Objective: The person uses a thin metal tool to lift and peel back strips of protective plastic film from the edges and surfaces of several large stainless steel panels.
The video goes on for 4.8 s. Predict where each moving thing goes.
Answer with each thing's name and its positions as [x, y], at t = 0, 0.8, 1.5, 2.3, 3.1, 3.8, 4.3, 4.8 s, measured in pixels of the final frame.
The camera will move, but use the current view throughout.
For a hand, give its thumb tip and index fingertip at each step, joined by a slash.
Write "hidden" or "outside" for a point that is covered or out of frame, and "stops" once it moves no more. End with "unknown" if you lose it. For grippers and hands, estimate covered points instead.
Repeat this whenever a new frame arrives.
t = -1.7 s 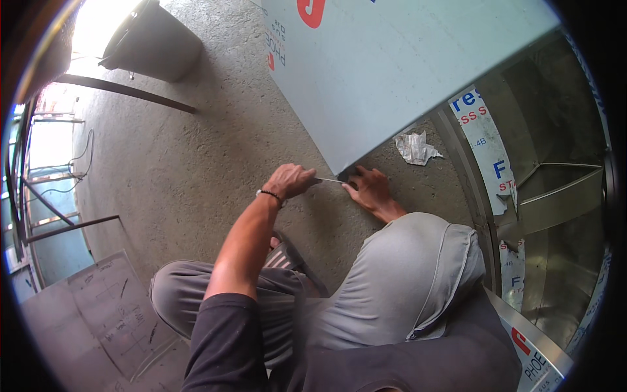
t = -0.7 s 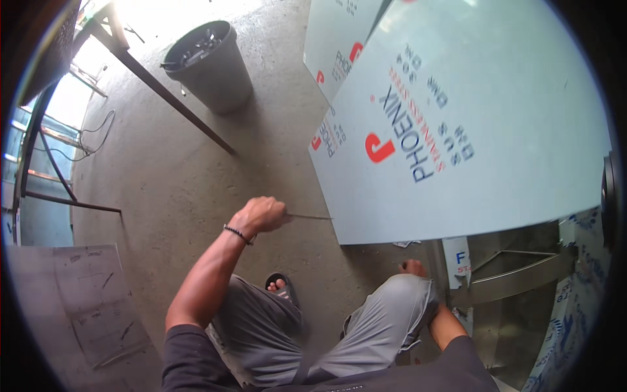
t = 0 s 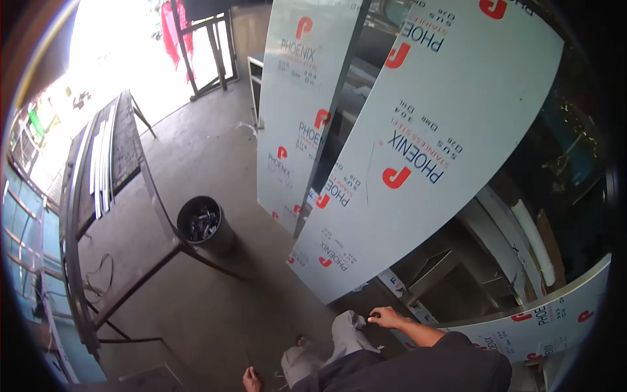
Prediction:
thin flat metal strip tool: [249, 363] [336, 80] [364, 70] [372, 63] [382, 75] [389, 45] outside outside
tall film-covered stainless steel door panel: [431, 132] [401, 155] [413, 163] [419, 158] [440, 148] [425, 61] stops
left hand: [252, 366]/[256, 370] [351, 101]/[342, 107] [373, 89]/[369, 94] [385, 88]/[373, 82] [395, 101]/[378, 101] [381, 49]/[390, 65] outside outside
right hand: [367, 319]/[370, 315] [435, 222]/[433, 233] [438, 229]/[428, 243] [445, 232]/[433, 244] [450, 242]/[440, 254] [484, 228]/[483, 252] outside outside

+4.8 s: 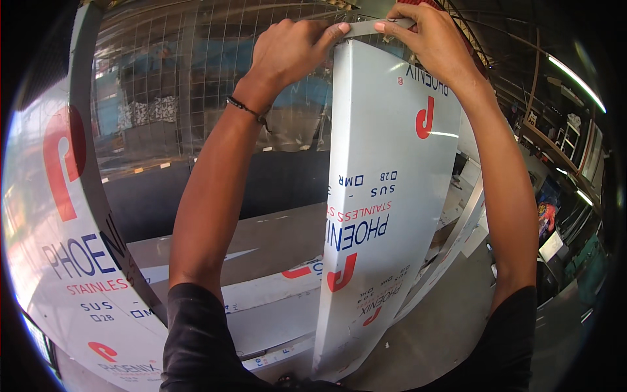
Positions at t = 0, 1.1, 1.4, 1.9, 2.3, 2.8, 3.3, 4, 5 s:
thin flat metal strip tool: [364, 27] [366, 31] [365, 32] [366, 38] [367, 34] [367, 46] [367, 49] [368, 68] [369, 114]
left hand: [352, 33]/[330, 33] [353, 37]/[329, 32] [353, 39]/[329, 33] [355, 43]/[327, 34] [354, 43]/[326, 35] [353, 53]/[324, 48] [353, 54]/[329, 48] [352, 74]/[324, 71] [350, 118]/[321, 115]
right hand: [384, 31]/[396, 28] [378, 36]/[391, 29] [378, 37]/[392, 33] [379, 41]/[393, 42] [380, 40]/[393, 41] [378, 50]/[393, 53] [378, 52]/[395, 58] [381, 71]/[399, 74] [386, 117]/[402, 117]

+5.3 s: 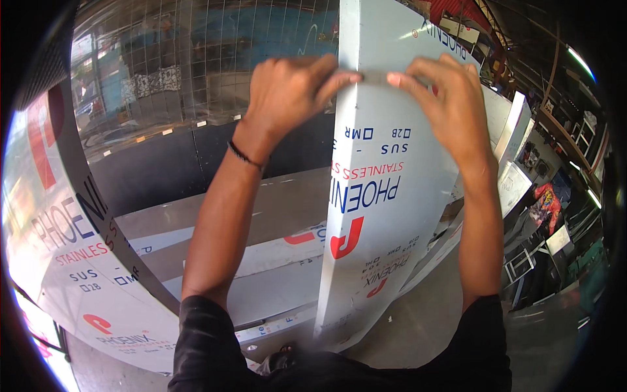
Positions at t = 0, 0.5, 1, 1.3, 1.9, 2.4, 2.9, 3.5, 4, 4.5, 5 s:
thin flat metal strip tool: [374, 77] [368, 128] [367, 171] [371, 144] [370, 123] [354, 227] [350, 230] [346, 260] [345, 262] [343, 276] [340, 282]
left hand: [356, 87]/[321, 85] [352, 129]/[318, 125] [351, 169]/[323, 163] [352, 150]/[324, 145] [347, 138]/[325, 119] [340, 231]/[311, 222] [335, 234]/[307, 227] [330, 264]/[308, 254] [329, 265]/[308, 258] [328, 281]/[310, 270] [327, 286]/[311, 275]
right hand: [393, 85]/[413, 90] [389, 128]/[406, 131] [384, 169]/[401, 173] [390, 148]/[409, 153] [393, 134]/[408, 136] [374, 227]/[387, 229] [373, 230]/[389, 232] [363, 260]/[377, 259] [365, 265]/[376, 262] [360, 279]/[370, 279] [358, 287]/[367, 287]

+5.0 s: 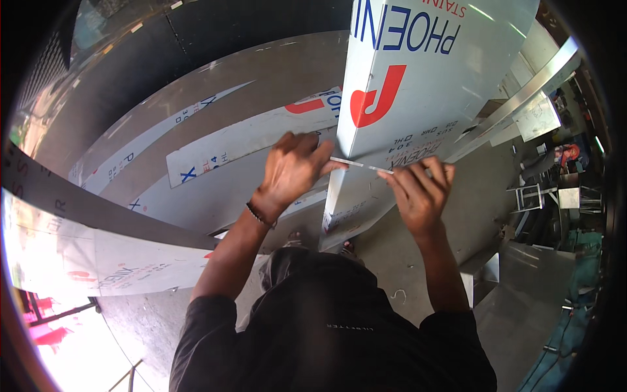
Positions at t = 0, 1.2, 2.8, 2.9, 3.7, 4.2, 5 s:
thin flat metal strip tool: [361, 165] [358, 173] hidden hidden [378, 155] [378, 161] [379, 154]
left hand: [342, 168]/[321, 153] [332, 172]/[316, 160] [347, 134]/[331, 125] [346, 129]/[330, 120] [333, 164]/[326, 156] [340, 170]/[328, 164] [339, 160]/[329, 151]
right hand: [383, 174]/[395, 176] [385, 183]/[396, 186] [426, 160]/[442, 151] [427, 159]/[443, 150] [420, 161]/[433, 153] [416, 166]/[435, 158] [416, 160]/[433, 159]

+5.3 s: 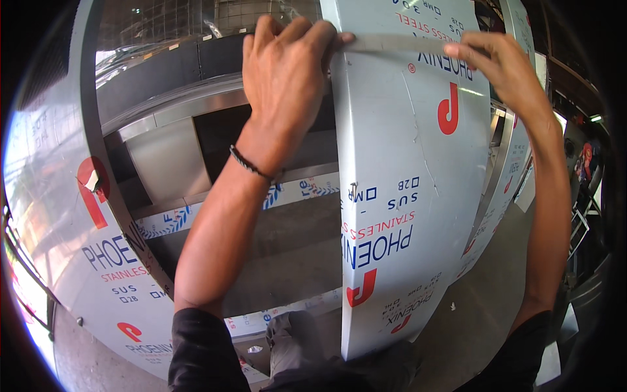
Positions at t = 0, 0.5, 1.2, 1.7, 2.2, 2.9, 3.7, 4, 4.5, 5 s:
thin flat metal strip tool: [394, 43] [397, 79] [394, 59] [402, 78] [403, 96] [402, 163] [403, 163] [404, 205] [403, 170] [400, 188]
left hand: [345, 41]/[322, 44] [351, 76]/[324, 83] [348, 61]/[324, 63] [347, 73]/[328, 75] [350, 94]/[333, 98] [357, 156]/[339, 160] [354, 158]/[340, 162] [359, 198]/[344, 196] [355, 159]/[343, 160] [354, 178]/[337, 177]
right hand: [445, 50]/[476, 68] [445, 91]/[469, 98] [446, 68]/[470, 78] [452, 90]/[478, 104] [457, 105]/[478, 110] [453, 166]/[474, 165] [457, 174]/[482, 179] [452, 208]/[475, 211] [454, 181]/[479, 188] [453, 194]/[478, 202]

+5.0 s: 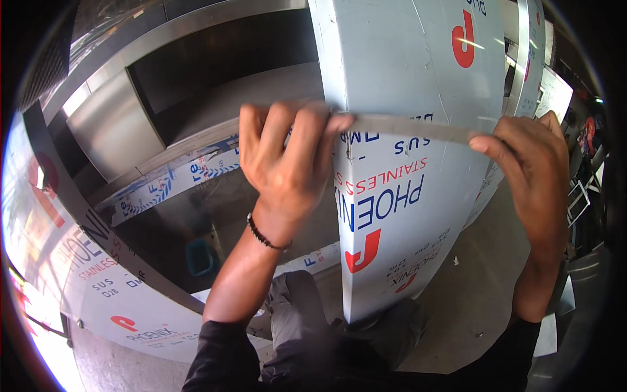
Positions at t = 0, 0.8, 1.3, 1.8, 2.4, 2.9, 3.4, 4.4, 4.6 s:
thin flat metal strip tool: [409, 127] [400, 152] [399, 188] [391, 236] [388, 254] [387, 262] [399, 172] [383, 264] [380, 277]
left hand: [346, 115]/[323, 114] [341, 137]/[318, 131] [350, 179]/[330, 168] [353, 233]/[332, 223] [351, 248]/[330, 238] [357, 261]/[334, 251] [350, 176]/[320, 170] [350, 268]/[329, 257] [350, 280]/[330, 271]
right hand: [477, 140]/[507, 153] [472, 167]/[500, 180] [460, 200]/[489, 206] [441, 236]/[467, 237] [432, 257]/[457, 258] [428, 266]/[452, 266] [465, 179]/[493, 185] [424, 267]/[448, 266] [417, 282]/[441, 281]

